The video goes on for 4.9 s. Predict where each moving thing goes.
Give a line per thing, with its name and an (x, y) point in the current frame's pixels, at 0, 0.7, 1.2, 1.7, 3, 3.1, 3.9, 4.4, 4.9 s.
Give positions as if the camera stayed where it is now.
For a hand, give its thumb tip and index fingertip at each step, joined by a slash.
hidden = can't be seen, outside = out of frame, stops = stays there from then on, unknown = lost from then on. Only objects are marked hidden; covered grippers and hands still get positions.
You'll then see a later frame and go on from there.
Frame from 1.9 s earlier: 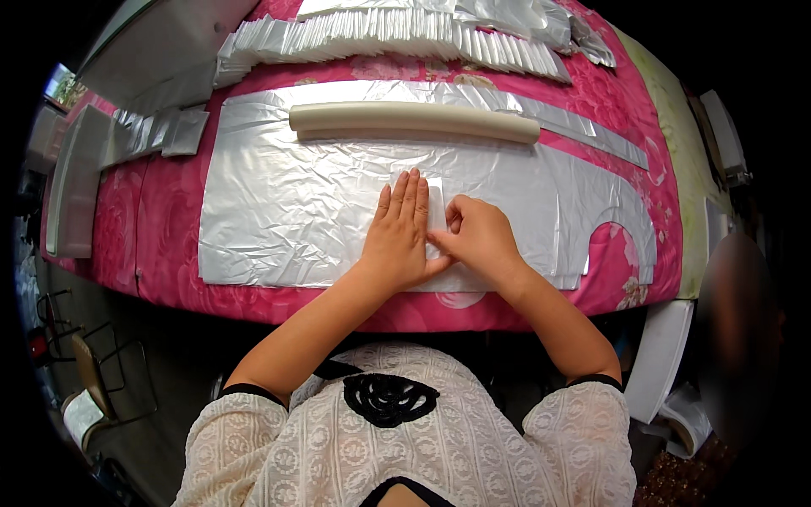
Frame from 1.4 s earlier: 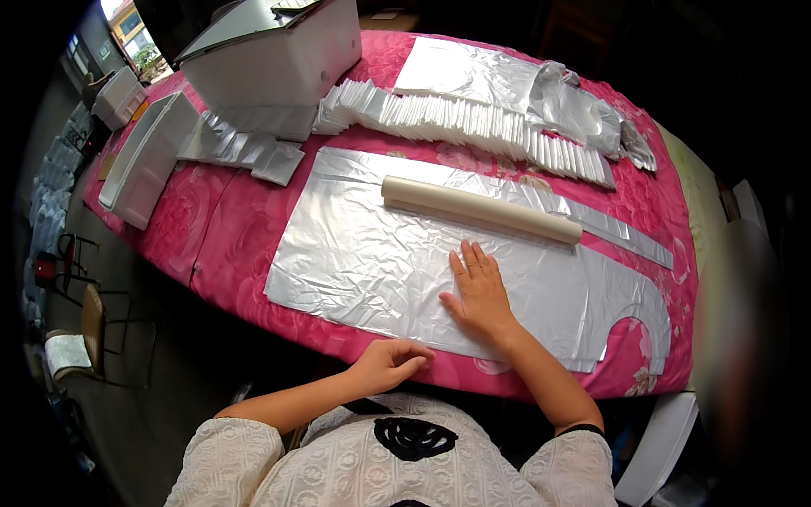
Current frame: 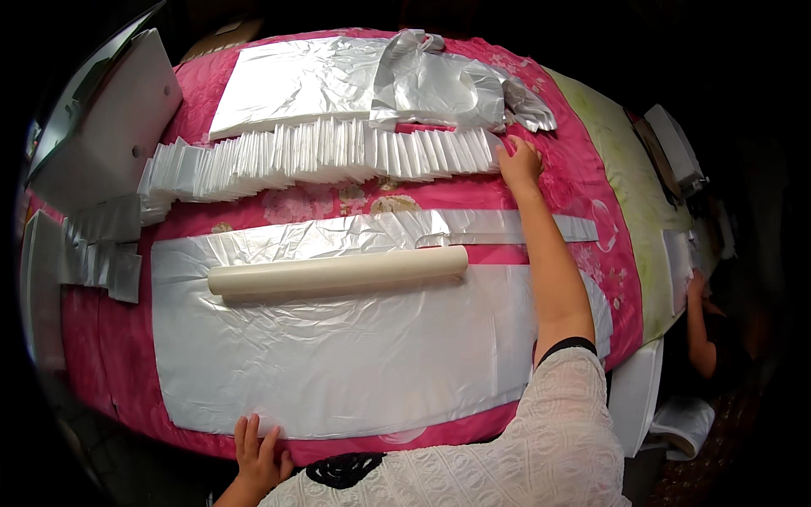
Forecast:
cream plastic tube: (340, 271) (323, 266) (331, 264) (328, 267) (368, 332) (365, 340) (406, 351) (414, 364) (410, 342)
white plastic apron: (361, 336) (361, 336) (361, 336) (361, 336) (361, 336) (361, 336) (414, 293) (344, 307) (306, 291)
small stack of folded plastic aprons: (124, 276) (124, 276) (135, 266) (120, 264) (113, 292) stops
left hand: (282, 453)/(271, 430) (135, 304)/(119, 283) (154, 279)/(126, 262) (157, 270)/(128, 247) (357, 383)/(342, 329) (385, 380)/(366, 324) (426, 388)/(424, 345) (326, 385)/(329, 383) (192, 351)/(194, 349)
right hand: (496, 147)/(510, 136) (440, 271)/(423, 242) (442, 274)/(428, 245) (439, 276)/(425, 248) (392, 402)/(401, 367) (394, 402)/(395, 369) (572, 288)/(578, 287) (408, 461)/(406, 446) (421, 445)/(433, 435)

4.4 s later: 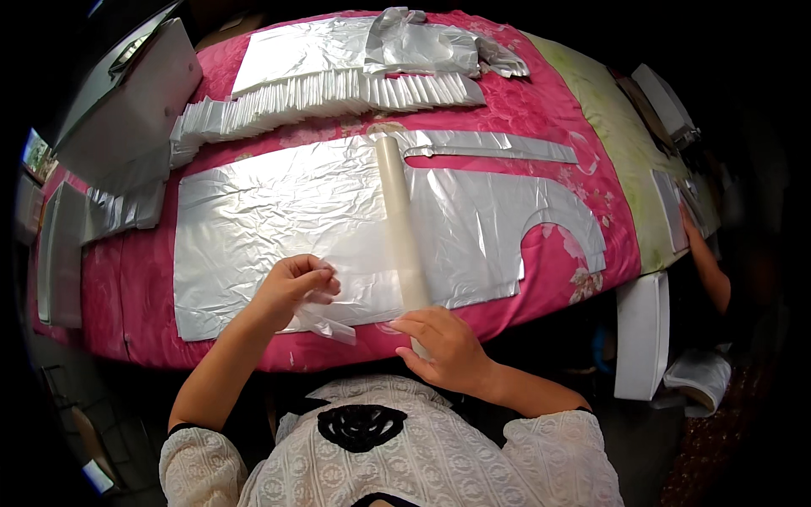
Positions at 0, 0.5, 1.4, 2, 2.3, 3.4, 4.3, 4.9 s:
cream plastic tube: (404, 241) (406, 249) (401, 251) (399, 252) (399, 252) (407, 254) (379, 253) (260, 269)
white plastic apron: (348, 234) (316, 235) (309, 238) (309, 245) (312, 238) (303, 250) (302, 237) (266, 249)
left hand: (327, 273)/(330, 274) (207, 275)/(209, 274) (388, 261)/(379, 223) (390, 262)/(376, 225) (387, 262)/(376, 224) (166, 271)/(163, 262) (291, 159)/(302, 161) (236, 351)/(230, 327)
right hand: (404, 350)/(399, 326) (421, 353)/(434, 348) (412, 339)/(436, 339) (461, 112)/(447, 116) (566, 123)/(550, 117) (422, 303)/(409, 265) (381, 324)/(368, 279) (268, 306)/(247, 276)

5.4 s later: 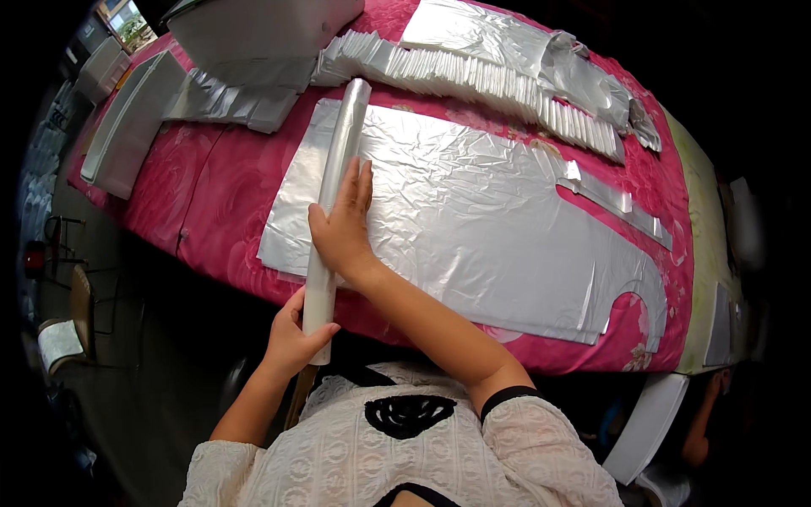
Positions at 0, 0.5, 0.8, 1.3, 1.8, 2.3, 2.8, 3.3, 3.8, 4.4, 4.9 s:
cream plastic tube: (328, 215) (450, 160) (462, 172) (432, 171) (483, 185) (484, 212) (434, 229) (413, 305) (413, 303) (388, 337) (460, 296)
white plastic apron: (331, 196) (461, 144) (476, 161) (462, 168) (502, 172) (517, 196) (454, 215) (446, 281) (444, 283) (540, 242) (483, 239)
left hand: (336, 325)/(316, 280) (425, 319)/(419, 286) (438, 323)/(430, 297) (436, 321)/(423, 303) (444, 374)/(464, 335) (385, 335)/(453, 386) (417, 307)/(414, 308) (383, 364)/(376, 351) (375, 368)/(374, 358) (337, 385)/(350, 378) (396, 312)/(411, 275)
right hand: (316, 208)/(354, 161) (434, 170)/(421, 143) (477, 243)/(456, 203) (470, 267)/(456, 242) (463, 317)/(451, 297) (453, 367)/(441, 338) (421, 347)/(429, 320) (420, 312)/(429, 282) (512, 214)/(507, 222) (603, 197)/(601, 203) (534, 169)/(534, 173)

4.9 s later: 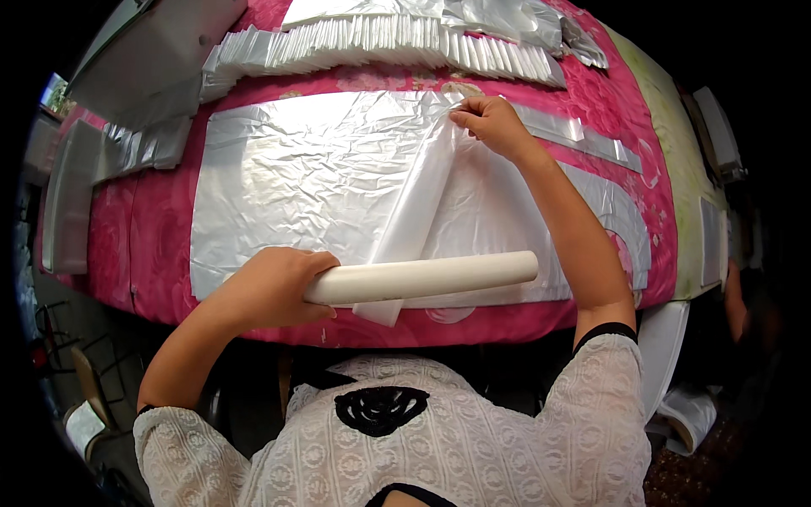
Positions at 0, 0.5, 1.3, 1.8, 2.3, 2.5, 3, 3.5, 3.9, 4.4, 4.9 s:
cream plastic tube: (399, 280) (398, 255) (488, 172) (433, 250) (391, 123) (403, 141) (413, 199) (395, 128) stops
white plastic apron: (416, 209) (412, 198) (405, 213) (400, 208) (400, 216) (399, 217) (407, 229) (408, 250) (409, 269) (409, 263) (408, 217)
left hand: (327, 319)/(335, 275) (406, 347)/(422, 295) (422, 363)/(429, 299) (405, 350)/(429, 303) (409, 338)/(430, 306) (409, 338)/(430, 308) (411, 349)/(434, 320) (386, 350)/(408, 330) (383, 340)/(410, 318) (378, 296)/(396, 252) (422, 290)/(410, 230)
right hand: (454, 118)/(456, 122) (433, 123)/(433, 123) (504, 198)/(496, 166) (469, 254)/(440, 234) (416, 131)/(392, 109) (431, 157)/(411, 118) (449, 205)/(420, 180) (431, 258)/(402, 240) (422, 297)/(403, 275) (427, 276)/(417, 262) (421, 229)/(429, 249)

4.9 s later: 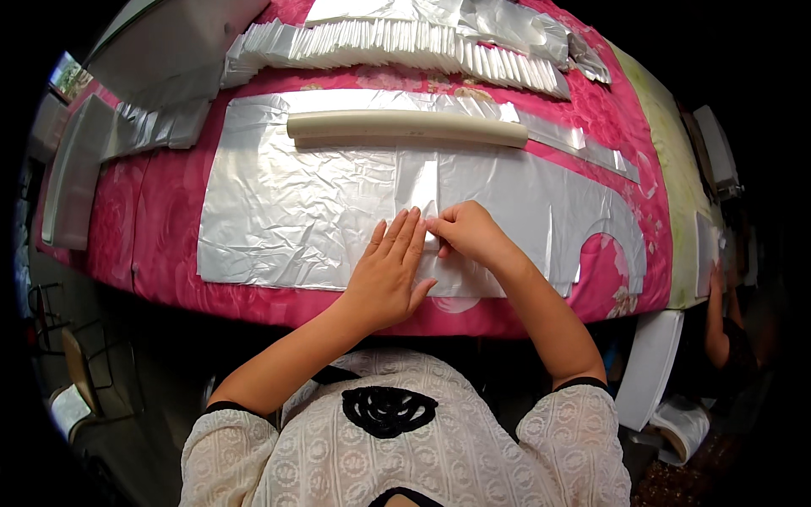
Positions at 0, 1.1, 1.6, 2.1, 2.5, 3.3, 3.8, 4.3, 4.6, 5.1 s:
white plastic apron: (417, 209) (418, 206) (420, 250) (415, 237) (413, 225) (412, 221) (401, 232) (353, 332) (508, 123) (557, 91)
left hand: (427, 280)/(419, 221) (396, 251)/(407, 227) (402, 295)/(407, 275) (390, 277)/(397, 231) (388, 234)/(363, 191) (445, 268)/(410, 194) (347, 335)/(354, 328) (322, 350)/(322, 335) (312, 306)/(306, 269) (309, 322)/(298, 286)
right hand: (428, 222)/(435, 242) (444, 220)/(426, 201) (444, 250)/(429, 244) (438, 256)/(435, 253) (428, 227)/(438, 247) (429, 244)/(446, 238) (358, 254)/(363, 203) (345, 325)/(345, 316) (518, 130)/(517, 122) (566, 93)/(572, 93)

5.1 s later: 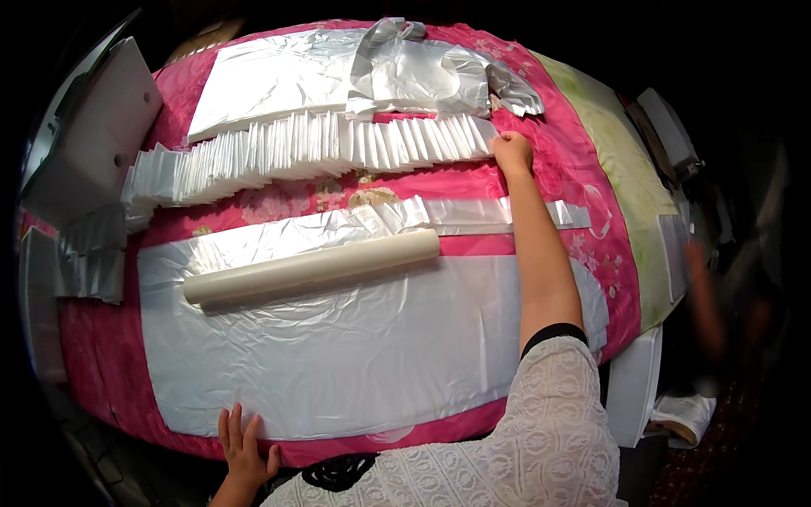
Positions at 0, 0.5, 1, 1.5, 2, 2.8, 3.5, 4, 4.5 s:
cream plastic tube: (313, 266) (313, 271) (386, 347) (395, 346) (394, 346) (397, 357) (400, 344) stops
white plastic apron: (355, 330) (355, 330) (355, 330) (405, 302) (411, 304) (383, 363) (292, 308) (293, 336) (291, 329)
left hand: (273, 447)/(253, 419) (273, 444)/(258, 419) (402, 379)/(384, 323) (422, 378)/(413, 326) (418, 377)/(413, 331) (414, 384)/(416, 371) (174, 351)/(171, 336) (383, 369)/(378, 328) (385, 371)/(375, 324)
right hand: (495, 137)/(503, 134) (382, 290)/(364, 253) (418, 386)/(419, 347) (577, 278)/(579, 268) (580, 275)/(582, 266) (394, 435)/(390, 406) (417, 446)/(442, 437) (415, 447)/(438, 438) (383, 285)/(405, 304)

